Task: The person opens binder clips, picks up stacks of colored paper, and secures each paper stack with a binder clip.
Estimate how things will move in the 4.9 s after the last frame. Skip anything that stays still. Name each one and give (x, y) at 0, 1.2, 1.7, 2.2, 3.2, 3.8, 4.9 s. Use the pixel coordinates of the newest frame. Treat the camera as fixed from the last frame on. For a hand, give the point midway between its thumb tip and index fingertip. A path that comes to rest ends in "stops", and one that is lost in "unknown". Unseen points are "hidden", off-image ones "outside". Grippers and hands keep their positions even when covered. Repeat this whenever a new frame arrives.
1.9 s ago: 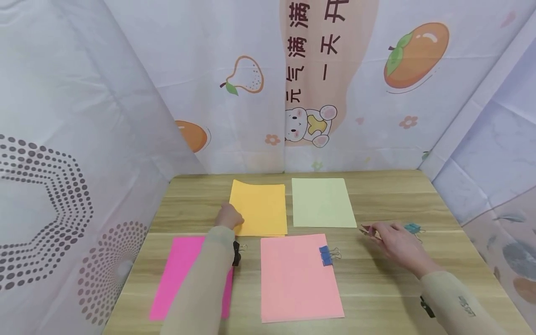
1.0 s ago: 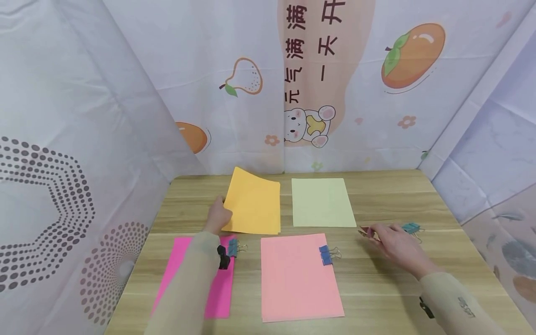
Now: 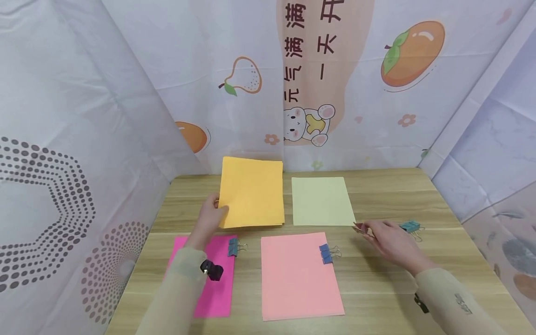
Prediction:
orange-yellow paper stack: (252, 193) (289, 210) (295, 215) (297, 220) (303, 224) (303, 223) (297, 221)
pink binder clip: (359, 227) (346, 222) (343, 216) (343, 217) (339, 219) (339, 220) (333, 214)
left hand: (223, 203) (258, 222) (263, 225) (265, 228) (271, 229) (270, 230) (266, 232)
right hand: (365, 236) (353, 229) (346, 225) (345, 225) (341, 222) (339, 226) (338, 215)

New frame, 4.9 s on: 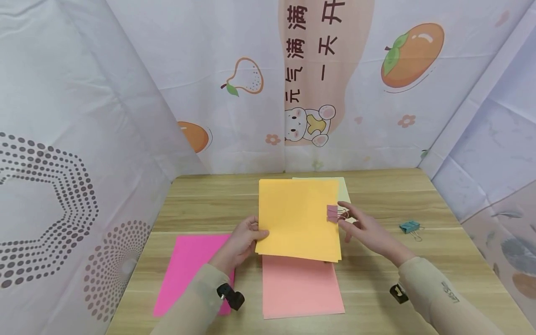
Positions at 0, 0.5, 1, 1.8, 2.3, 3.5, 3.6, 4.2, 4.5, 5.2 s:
orange-yellow paper stack: (298, 220) (292, 213) (279, 206) (263, 198) (250, 196) (240, 205) stops
pink binder clip: (333, 213) (324, 209) (311, 201) (292, 195) (278, 192) (264, 199) stops
left hand: (267, 231) (260, 228) (248, 220) (233, 211) (222, 206) (209, 203) (208, 204) (210, 203) (220, 201) (250, 205)
right hand: (338, 214) (344, 218) (351, 222) (362, 228) (369, 230) (376, 232) (376, 232) (380, 231) (381, 231) (385, 229)

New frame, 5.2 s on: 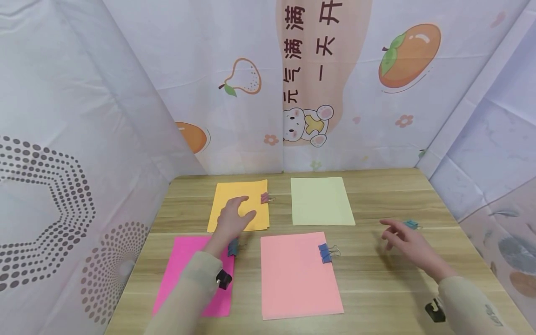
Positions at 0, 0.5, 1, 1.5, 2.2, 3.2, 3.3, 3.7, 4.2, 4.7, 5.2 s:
left hand: (249, 206) (266, 214) (276, 228) (279, 237) stops
right hand: (383, 229) (385, 229) (388, 230) (389, 230) (393, 229) (411, 230) (414, 230) (426, 232) (425, 235) (422, 235) (420, 236)

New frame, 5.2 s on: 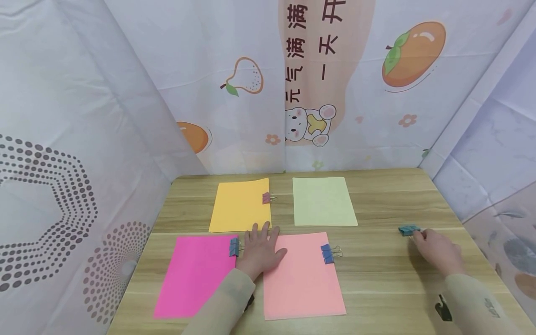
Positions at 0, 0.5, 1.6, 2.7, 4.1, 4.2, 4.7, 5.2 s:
teal binder clip: (408, 230) (405, 231) (398, 236) (393, 240) stops
right hand: (424, 237) (422, 237) (415, 236) (405, 237) (400, 241) (400, 242) (403, 246) (401, 250)

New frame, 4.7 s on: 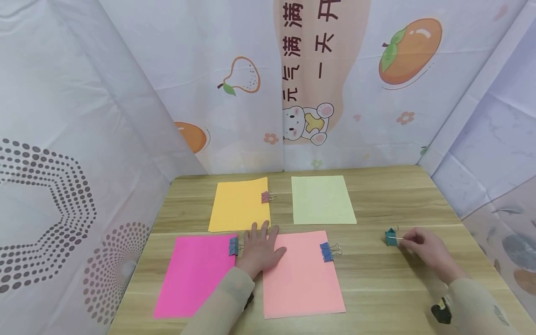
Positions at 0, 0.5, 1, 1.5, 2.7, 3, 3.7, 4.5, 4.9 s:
right hand: (402, 244) (400, 247) (393, 249) (391, 253) (400, 245) (394, 247) (391, 250) (388, 252) (386, 252)

